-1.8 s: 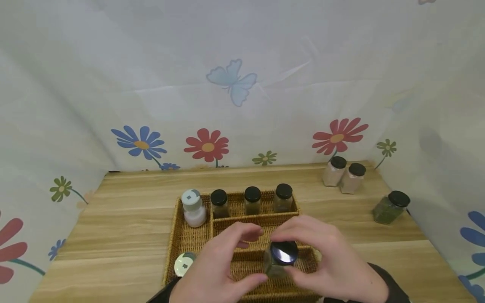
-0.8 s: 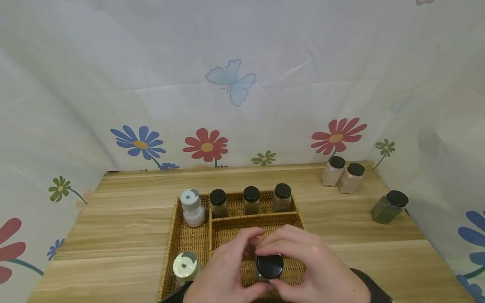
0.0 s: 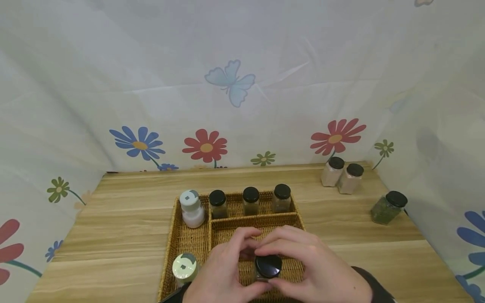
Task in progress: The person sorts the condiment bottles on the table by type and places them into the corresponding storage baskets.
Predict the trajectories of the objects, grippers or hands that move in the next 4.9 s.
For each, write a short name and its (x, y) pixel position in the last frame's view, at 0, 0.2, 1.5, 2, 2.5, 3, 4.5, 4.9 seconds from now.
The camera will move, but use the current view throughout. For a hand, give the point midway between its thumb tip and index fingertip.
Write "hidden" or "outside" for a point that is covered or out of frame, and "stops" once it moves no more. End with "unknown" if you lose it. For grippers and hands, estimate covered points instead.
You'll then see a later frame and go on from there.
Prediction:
black-lidded jar of green herbs: (267, 268) (266, 266) (264, 264) (264, 264) (264, 263) (264, 263) (230, 230) (223, 227)
left hand: (272, 253) (270, 253) (270, 253) (270, 253) (270, 253) (270, 254) (237, 225) (230, 222)
right hand: (264, 262) (268, 260) (340, 184) (355, 181) (367, 180) (382, 187) (388, 195) (390, 194)

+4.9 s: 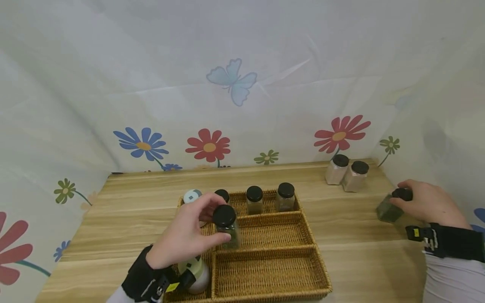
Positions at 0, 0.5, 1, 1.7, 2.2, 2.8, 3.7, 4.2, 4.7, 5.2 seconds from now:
black-lidded jar of green herbs: (227, 226) (221, 222) (224, 220) (223, 230) (223, 231) (225, 233) (223, 238) stops
black-lidded jar of dark green herbs: (393, 205) (392, 205) (395, 205) (394, 204) (393, 204) (394, 204) (396, 206) (398, 206) (379, 204) (336, 219)
left hand: (233, 221) (228, 217) (229, 216) (227, 226) (227, 228) (228, 230) (226, 230) (230, 234) (252, 257) (273, 262)
right hand: (396, 192) (396, 192) (397, 191) (398, 192) (398, 193) (397, 193) (397, 194) (395, 192) (371, 190) (338, 204)

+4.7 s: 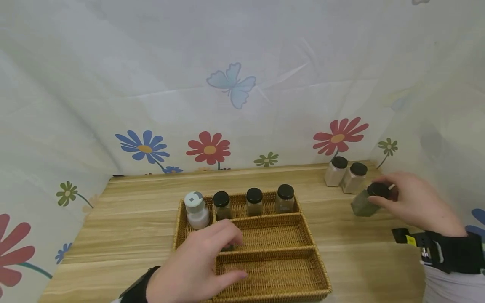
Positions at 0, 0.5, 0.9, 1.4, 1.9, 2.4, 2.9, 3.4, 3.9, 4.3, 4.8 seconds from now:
black-lidded jar of dark green herbs: (370, 199) (336, 213) (314, 229) (285, 257) (277, 264) stops
left hand: (252, 257) (272, 261) (279, 258) (285, 256) (283, 257) (284, 262) stops
right hand: (369, 191) (336, 204) (314, 222) (281, 251) (270, 262) (269, 263) (273, 254) (299, 214) (329, 185) (340, 181) (353, 175)

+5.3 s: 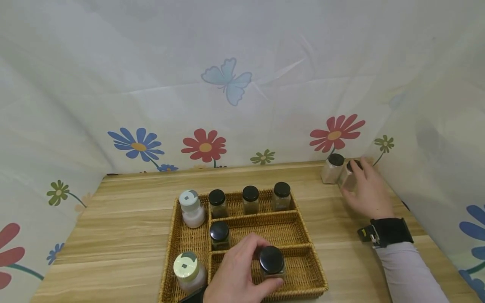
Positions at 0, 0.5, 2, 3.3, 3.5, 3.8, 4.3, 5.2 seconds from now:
black-lidded jar of dark green herbs: (271, 263) (272, 259) (287, 220) (295, 224) (295, 224) stops
black-lidded jar of pale powder: (348, 175) (349, 176) (356, 182) (356, 188) stops
left hand: (281, 260) (283, 255) (292, 217) (299, 220) (299, 220) (298, 219) (294, 215) (292, 224)

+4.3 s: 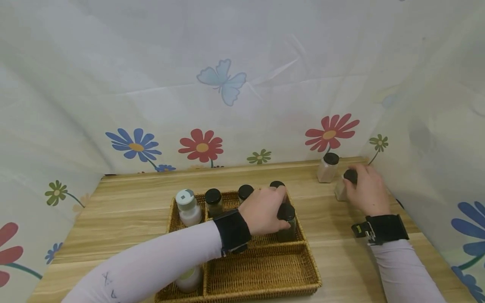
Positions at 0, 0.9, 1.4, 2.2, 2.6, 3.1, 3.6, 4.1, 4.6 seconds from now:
black-lidded jar of pale powder: (344, 184) (339, 182) (328, 192) (302, 252) (290, 267) (282, 272) (281, 272) (278, 272) (274, 272)
left hand: (289, 213) (286, 222) (291, 239) (292, 257) (292, 263) (286, 264) (284, 263) (284, 266) (280, 264)
right hand: (349, 173) (339, 170) (327, 181) (296, 243) (281, 260) (274, 265) (273, 267) (270, 267) (267, 268)

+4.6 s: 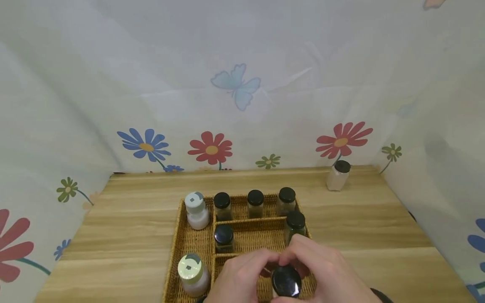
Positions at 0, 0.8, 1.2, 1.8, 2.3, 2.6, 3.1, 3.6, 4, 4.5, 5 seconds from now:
black-lidded jar of pale powder: (286, 283) (270, 273) (260, 273) (247, 276) (241, 274) (239, 275) (231, 279) (226, 279) stops
left hand: (291, 274) (283, 264) (273, 269) (260, 274) (252, 273) (249, 273) (243, 273) (236, 274) stops
right hand: (279, 278) (275, 267) (289, 235) (326, 187) (342, 162) stops

